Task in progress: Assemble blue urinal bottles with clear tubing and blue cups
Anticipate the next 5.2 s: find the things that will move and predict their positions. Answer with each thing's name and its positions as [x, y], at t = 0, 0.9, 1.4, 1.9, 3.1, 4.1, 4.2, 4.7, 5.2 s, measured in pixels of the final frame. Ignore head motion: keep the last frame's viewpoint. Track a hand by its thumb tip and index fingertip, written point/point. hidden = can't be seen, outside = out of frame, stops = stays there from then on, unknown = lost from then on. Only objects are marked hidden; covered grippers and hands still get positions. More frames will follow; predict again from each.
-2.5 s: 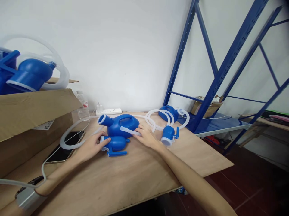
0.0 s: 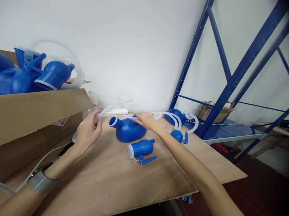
clear tubing with cap: [103, 112] [84, 117] [83, 111] [86, 114] [57, 125] [61, 132] [61, 133] [61, 136] [60, 137]
left hand: [101, 118]/[101, 110] [68, 119]/[75, 113] unknown
right hand: [133, 120]/[133, 115] [136, 118]/[137, 117] [136, 118]/[136, 116] [136, 118]/[136, 116] [137, 118]/[137, 118] [137, 118]/[140, 119] [135, 115]/[140, 119] [125, 120]/[127, 119] [124, 119]/[128, 120]

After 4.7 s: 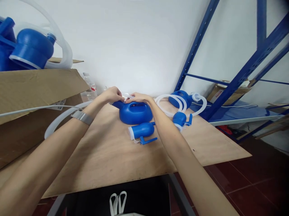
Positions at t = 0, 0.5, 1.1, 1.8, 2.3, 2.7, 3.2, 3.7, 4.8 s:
blue urinal bottle: [135, 113] [135, 114] [135, 112] [135, 112] [135, 108] [133, 106] stops
blue cup with handle: [142, 131] [142, 131] [142, 131] [142, 131] [142, 131] [137, 129] [117, 113] [117, 117] [117, 123]
clear tubing with cap: [59, 119] [58, 121] [57, 120] [60, 116] [71, 110] [70, 109] [68, 108] stops
left hand: [124, 100]/[121, 101] [124, 99]/[120, 101] [123, 100]/[120, 101] [123, 99]/[119, 101] [134, 100]/[133, 98] [137, 135]/[138, 121] [115, 116]/[108, 107] [113, 117]/[108, 112] [116, 123]/[109, 119]
right hand: [125, 103]/[127, 102] [123, 102]/[128, 103] [123, 102]/[127, 102] [124, 101]/[127, 101] [146, 109]/[150, 110] [147, 115]/[146, 116] [142, 117]/[144, 116] [140, 119]/[141, 119] [141, 122]/[139, 119]

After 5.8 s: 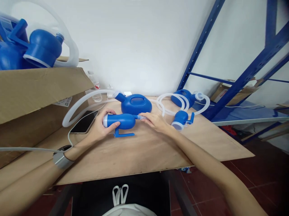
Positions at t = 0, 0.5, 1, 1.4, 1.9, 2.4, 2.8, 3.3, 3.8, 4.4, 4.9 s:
blue cup with handle: [121, 122] [125, 126] [126, 128] [115, 113] [119, 116] [118, 116] [118, 117] [119, 118] [123, 124] [125, 128] [126, 121]
left hand: [119, 122]/[114, 115] [124, 126]/[119, 120] [123, 138]/[123, 130] [113, 112]/[107, 110] [117, 116]/[111, 112] [116, 116]/[111, 112] [117, 116]/[111, 113] [118, 118]/[112, 113] [122, 128]/[119, 120] [119, 134]/[122, 136] [120, 129]/[122, 134]
right hand: [142, 119]/[139, 115] [140, 123]/[143, 122] [140, 122]/[139, 121] [148, 111]/[147, 103] [150, 113]/[147, 104] [149, 115]/[147, 111] [154, 110]/[149, 106] [152, 111]/[151, 109] [134, 113]/[134, 111] [135, 119]/[136, 118] [137, 113]/[134, 114]

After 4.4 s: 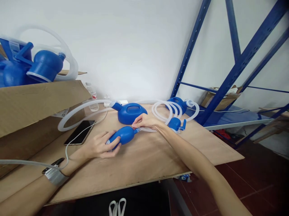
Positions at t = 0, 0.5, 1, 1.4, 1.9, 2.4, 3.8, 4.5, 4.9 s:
blue urinal bottle: [131, 113] [131, 113] [131, 113] [131, 113] [131, 113] [131, 113] [131, 113] [131, 113] [137, 107]
blue cup with handle: [122, 136] [124, 130] [124, 132] [124, 133] [123, 135] [123, 134] [119, 127] [131, 121] [139, 114]
clear tubing with cap: [71, 113] [74, 113] [72, 115] [72, 115] [71, 115] [71, 116] [62, 112] [72, 111] [92, 108]
left hand: [116, 143]/[118, 145] [117, 138]/[119, 143] [117, 139]/[121, 143] [117, 140]/[121, 144] [116, 145]/[118, 148] [116, 144]/[119, 147] [116, 130]/[110, 114] [130, 123]/[119, 105] [135, 116]/[131, 109]
right hand: [131, 127]/[132, 126] [133, 121]/[131, 123] [134, 122]/[133, 127] [134, 126]/[133, 128] [133, 127]/[133, 130] [132, 127]/[133, 131] [133, 125]/[132, 120] [175, 114]/[180, 106] [182, 106]/[189, 103]

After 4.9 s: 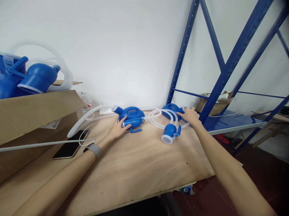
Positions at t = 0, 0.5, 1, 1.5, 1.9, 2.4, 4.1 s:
blue urinal bottle: [132, 115] [135, 110] [141, 109] stops
blue cup with handle: [133, 122] [139, 116] [138, 122] stops
clear tubing with cap: [81, 120] [103, 126] [116, 119] stops
blue urinal bottle: [172, 112] [175, 117] [166, 125] [163, 120] [155, 125] stops
blue cup with handle: [169, 133] [162, 156] [111, 167] [96, 154] [97, 138] [105, 141] [96, 143]
clear tubing with cap: [163, 119] [163, 129] [123, 135] [111, 131] [110, 125] [121, 119] [125, 120]
left hand: [131, 124]/[126, 116] [139, 116]/[135, 114] [124, 112]/[125, 114] [100, 161]/[110, 136] [99, 134]/[103, 123] [109, 140]/[110, 125] [90, 136]/[102, 124]
right hand: [178, 113]/[184, 109] [188, 119]/[185, 114] [155, 130]/[155, 126] [137, 117]/[142, 114] [132, 119]/[132, 110] [115, 123]/[111, 128] [115, 124]/[115, 131]

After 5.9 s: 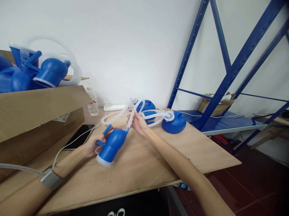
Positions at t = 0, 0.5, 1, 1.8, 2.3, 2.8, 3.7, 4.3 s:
blue urinal bottle: [174, 122] [172, 123] [166, 129] [160, 137] [156, 136] [158, 136] [170, 128] [169, 127]
blue cup with handle: hidden [106, 138] [106, 132] [103, 135] [103, 135] [103, 135] [103, 135] [104, 130]
clear tubing with cap: [142, 115] [143, 117] [137, 121] [129, 116] [134, 117] [130, 122] [130, 122] [132, 121]
right hand: [134, 108]/[130, 111] [160, 121]/[158, 111] [151, 129]/[152, 116] [136, 125]/[137, 122] [142, 124]/[142, 119] [142, 139]/[138, 123] [152, 122]/[153, 113] [108, 142]/[106, 131]

